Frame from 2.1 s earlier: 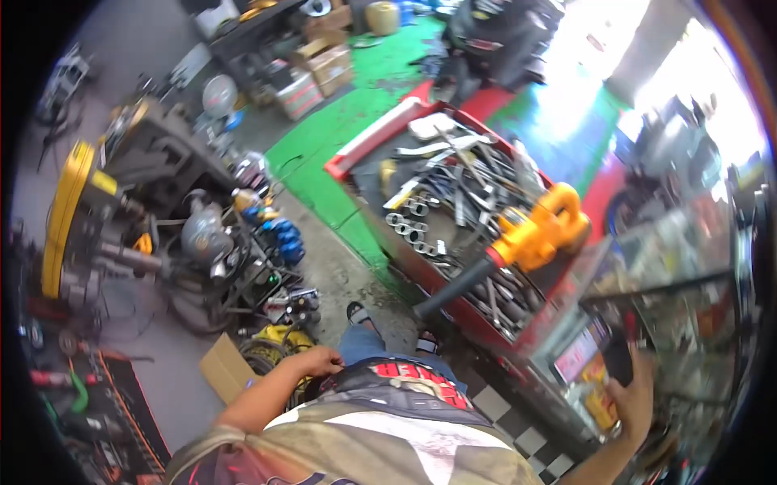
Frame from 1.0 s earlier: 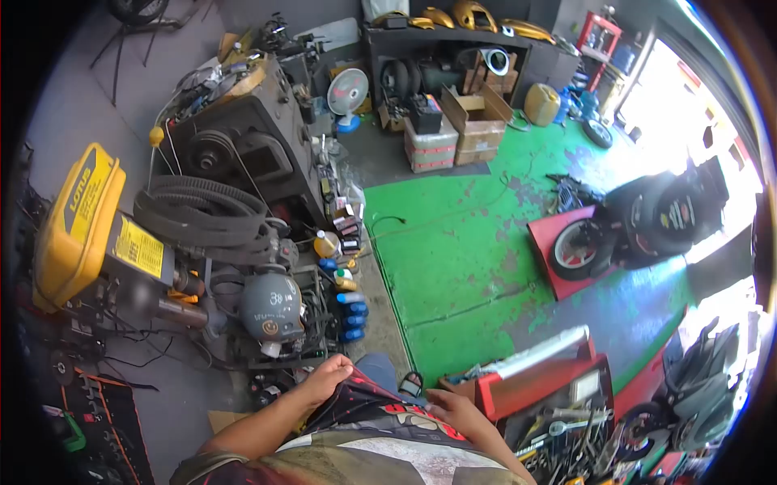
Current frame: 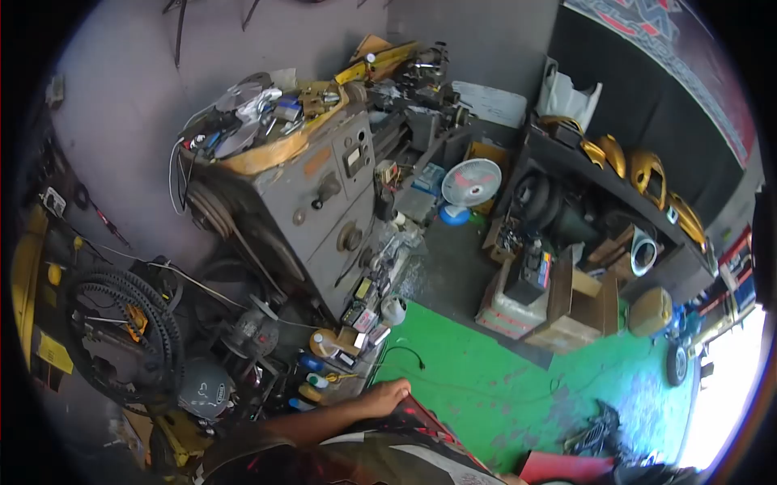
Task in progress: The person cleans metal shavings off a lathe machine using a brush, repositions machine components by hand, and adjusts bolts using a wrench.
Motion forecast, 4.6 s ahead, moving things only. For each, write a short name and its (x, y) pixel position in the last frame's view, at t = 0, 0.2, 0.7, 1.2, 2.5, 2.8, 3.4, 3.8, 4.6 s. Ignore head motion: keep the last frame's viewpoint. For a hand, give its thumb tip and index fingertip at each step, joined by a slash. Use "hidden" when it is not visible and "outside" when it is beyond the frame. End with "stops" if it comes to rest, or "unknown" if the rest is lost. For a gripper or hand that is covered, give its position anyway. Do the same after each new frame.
yellow-handled paintbrush: hidden hidden (439, 88) (439, 88) (431, 86) (413, 46) (387, 75) (408, 68) (392, 67)
left hand: (400, 390)/(400, 390) (435, 372)/(434, 374) (446, 272)/(445, 276) (410, 239)/(407, 238) (417, 115)/(411, 116) (423, 123)/(418, 125) (429, 132)/(424, 135) (426, 129)/(421, 131) (432, 131)/(428, 134)
right hand: outside/(493, 483) (555, 421)/(542, 427) (570, 304)/(563, 316) (501, 177)/(502, 179) (441, 89)/(441, 89) (421, 42)/(418, 41) (387, 67)/(385, 68) (405, 61)/(406, 61) (393, 60)/(393, 61)

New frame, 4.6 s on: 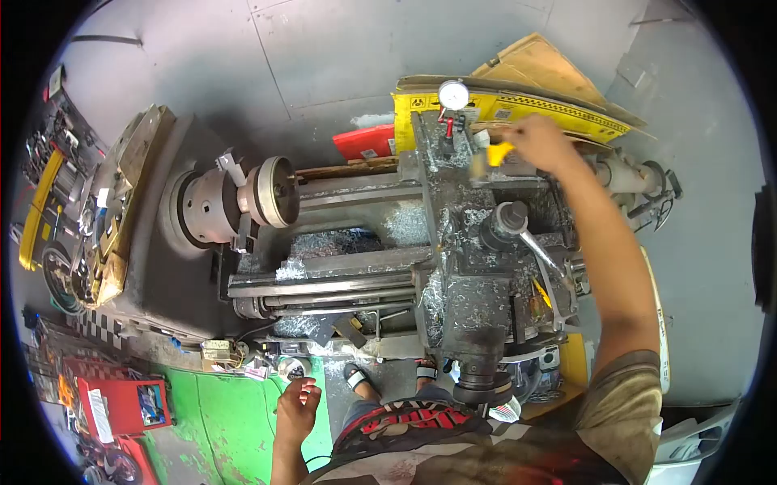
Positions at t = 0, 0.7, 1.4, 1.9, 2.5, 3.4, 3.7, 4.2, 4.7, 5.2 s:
yellow-handled paintbrush: (498, 154) (528, 179) (426, 208) (446, 153) (489, 152) (534, 180) (575, 219) (574, 276) (575, 282) (569, 278)
left hand: (316, 393)/(314, 385) (304, 395)/(302, 388) (289, 400)/(286, 393) (278, 407)/(277, 401) (280, 408)/(278, 403) (308, 391)/(306, 382) unknown
right hand: (512, 137)/(518, 140) (537, 159)/(539, 157) (438, 169)/(429, 169) (452, 150)/(446, 151) (493, 133)/(501, 130) (555, 177)/(557, 175) (592, 214)/(593, 212) (576, 307)/(580, 297) stops

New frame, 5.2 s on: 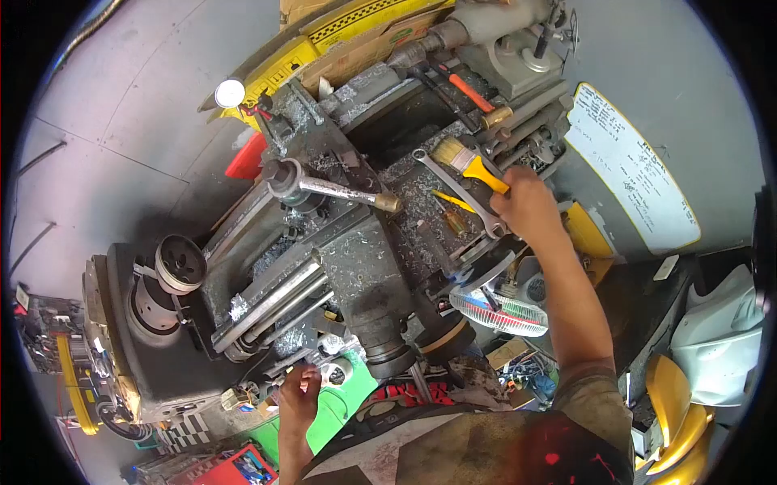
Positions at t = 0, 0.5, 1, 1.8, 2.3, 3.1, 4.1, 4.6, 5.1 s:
yellow-handled paintbrush: (476, 169) (412, 144) (386, 134) (307, 111) (272, 147) (225, 183) (230, 185) (191, 227) (197, 278)
left hand: (319, 380)/(317, 373) (318, 397)/(316, 391) (345, 414)/(341, 409) (346, 425)/(338, 418) (322, 440)/(318, 436) (369, 468)/(374, 472) (342, 448)/(347, 449) (339, 444)/(344, 446) (346, 442)/(352, 443)
right hand: (509, 196)/(509, 183) (437, 139)/(430, 136) (401, 116)/(398, 116) (316, 92)/(311, 87) (260, 121)/(255, 122) (221, 179)/(224, 171) (205, 151)/(210, 146) (173, 207)/(177, 198) (166, 251)/(165, 245)

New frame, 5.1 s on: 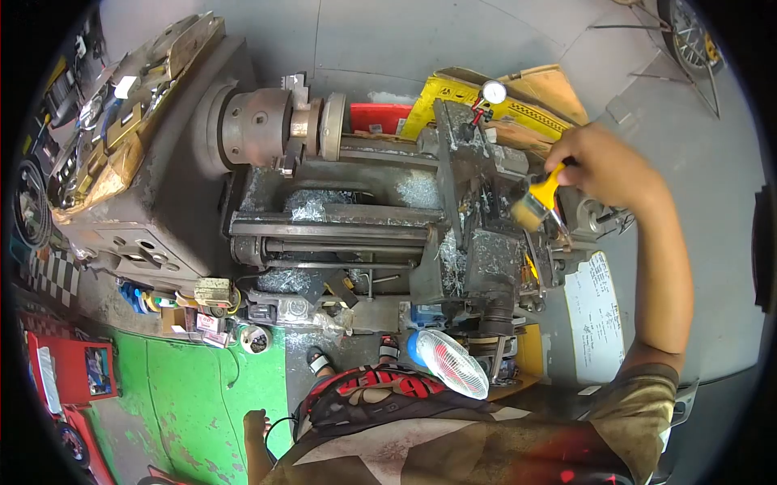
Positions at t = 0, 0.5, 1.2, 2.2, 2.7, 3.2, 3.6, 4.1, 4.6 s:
yellow-handled paintbrush: (544, 192) (514, 161) (585, 203) (535, 225) (504, 237) (476, 216) (480, 203) (510, 231) (498, 234)
left hand: (262, 412)/(267, 417) (260, 402)/(264, 405) (329, 358)/(330, 364) unknown
right hand: (570, 172)/(556, 163) (546, 156)/(539, 140) (609, 194)/(610, 197) unknown

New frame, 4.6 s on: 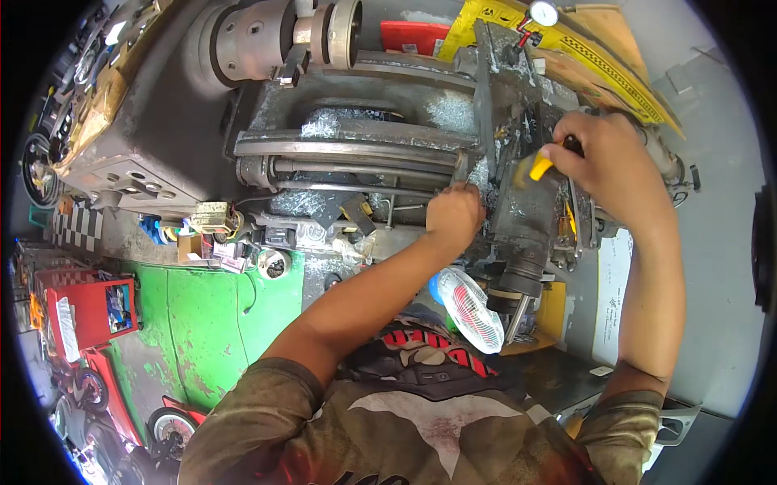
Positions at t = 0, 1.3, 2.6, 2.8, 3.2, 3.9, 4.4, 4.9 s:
yellow-handled paintbrush: (540, 166) (479, 141) (470, 92) (465, 147) (459, 128) (381, 122) (297, 115) (311, 124)
left hand: (473, 206)/(468, 204) (329, 319)/(334, 316) (244, 319)/(254, 314) (251, 325)/(257, 323) (233, 322)/(241, 312) (181, 322)/(178, 297) (175, 328)/(175, 312) (192, 325)/(193, 321)
right hand: (566, 162)/(573, 156) (507, 135)/(521, 130) (480, 81)/(494, 81) (469, 121)/(480, 115) (461, 105)/(464, 102) (387, 100)/(395, 100) (311, 98)/(325, 95) (330, 111)/(338, 108)

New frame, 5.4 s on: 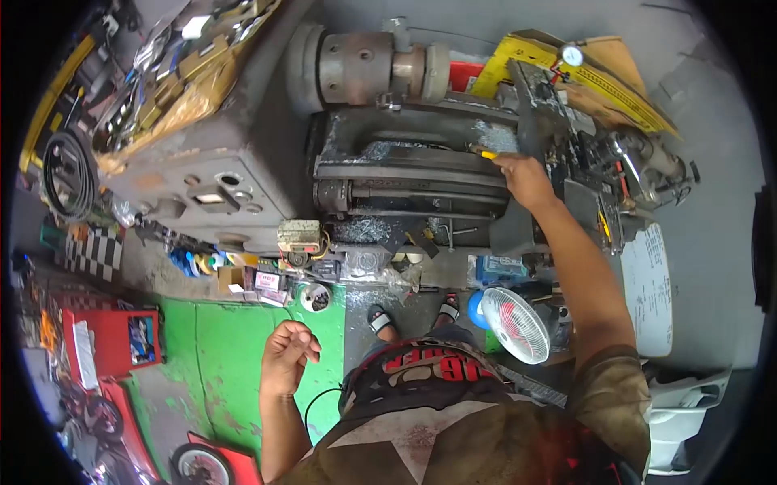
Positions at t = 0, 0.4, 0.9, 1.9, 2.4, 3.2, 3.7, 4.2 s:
yellow-handled paintbrush: (488, 155) (502, 144) (691, 237) hidden hidden hidden hidden hidden
left hand: (303, 335)/(304, 332) (338, 303)/(343, 296) (373, 284)/(383, 271) (414, 317)/(417, 317) (414, 308)/(414, 309) (430, 281)/(432, 289) (423, 271)/(426, 274) (441, 283)/(442, 286)
right hand: (507, 161)/(502, 147) (508, 182)/(500, 164) (691, 264)/(693, 262) (553, 342)/(551, 340) (457, 297)/(455, 304) (460, 284)/(454, 289) (465, 259)/(462, 262) (464, 261)/(462, 263)

